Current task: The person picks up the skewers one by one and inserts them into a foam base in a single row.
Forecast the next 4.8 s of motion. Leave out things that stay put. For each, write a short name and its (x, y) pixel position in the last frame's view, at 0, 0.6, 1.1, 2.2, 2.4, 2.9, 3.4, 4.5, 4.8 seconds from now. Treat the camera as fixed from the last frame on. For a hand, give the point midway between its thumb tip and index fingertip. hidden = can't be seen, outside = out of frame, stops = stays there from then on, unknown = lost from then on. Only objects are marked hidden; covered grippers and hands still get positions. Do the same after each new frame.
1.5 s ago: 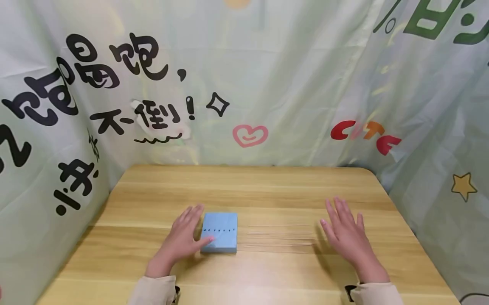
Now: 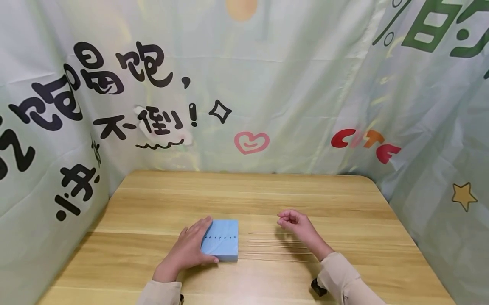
thin bamboo skewer: (274, 235) (274, 235) (274, 235) (269, 213) (270, 209) (269, 200) (251, 193) (207, 214) (204, 215)
right hand: (283, 220) (279, 230) (278, 233) (276, 218) (275, 213) (272, 204) (251, 200) (209, 208) (207, 209)

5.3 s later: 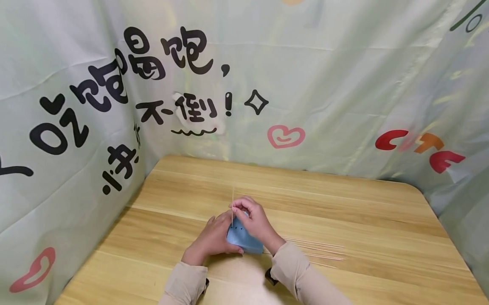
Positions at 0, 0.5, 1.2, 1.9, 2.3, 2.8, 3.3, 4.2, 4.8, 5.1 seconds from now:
right hand: (235, 209) (237, 214) (238, 212) (273, 210) (289, 211) (311, 215) (328, 221) (319, 237) (315, 242) (315, 243)

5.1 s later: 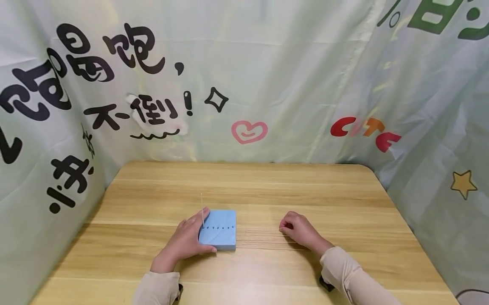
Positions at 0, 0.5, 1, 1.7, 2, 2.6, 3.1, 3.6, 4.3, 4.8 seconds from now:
thin bamboo skewer: (273, 230) (273, 229) (273, 210) (273, 196) (267, 194) (246, 194) (220, 200) (210, 199) (207, 210) (205, 213)
right hand: (285, 231) (285, 228) (286, 215) (278, 204) (270, 202) (249, 200) (223, 205) (211, 207) (209, 213) (207, 221)

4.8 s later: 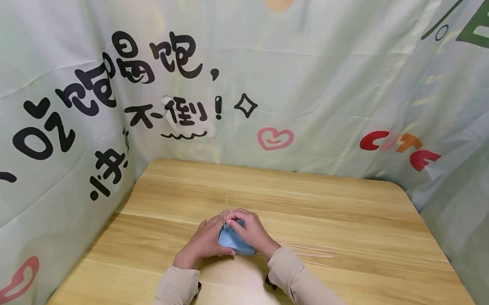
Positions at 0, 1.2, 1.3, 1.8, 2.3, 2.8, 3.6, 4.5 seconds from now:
thin bamboo skewer: (294, 245) (294, 245) (294, 245) (294, 245) (294, 245) (294, 245) (295, 244) (293, 223)
right hand: (229, 223) (268, 220) (273, 220) (294, 223) (305, 230) (302, 238) (299, 241) (298, 226)

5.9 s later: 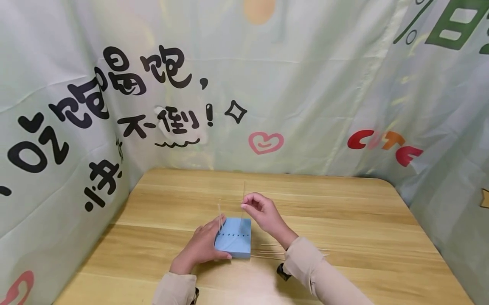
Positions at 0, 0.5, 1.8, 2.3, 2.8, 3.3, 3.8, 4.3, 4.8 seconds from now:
thin bamboo skewer: (244, 202) (232, 207) (227, 219) stops
right hand: (245, 207) (234, 210) (230, 224) (231, 223) (244, 220) (265, 219) (288, 221) (301, 230) (298, 240)

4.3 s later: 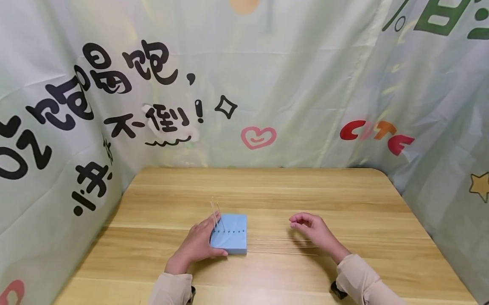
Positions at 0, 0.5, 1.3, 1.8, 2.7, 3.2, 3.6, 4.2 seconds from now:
thin bamboo skewer: (283, 240) (283, 240) (284, 239) (285, 234) (286, 209) (269, 202) (249, 202) (231, 207)
right hand: (295, 224) (292, 234) (293, 241) (293, 236) (289, 211) (273, 206) (254, 206) (234, 210)

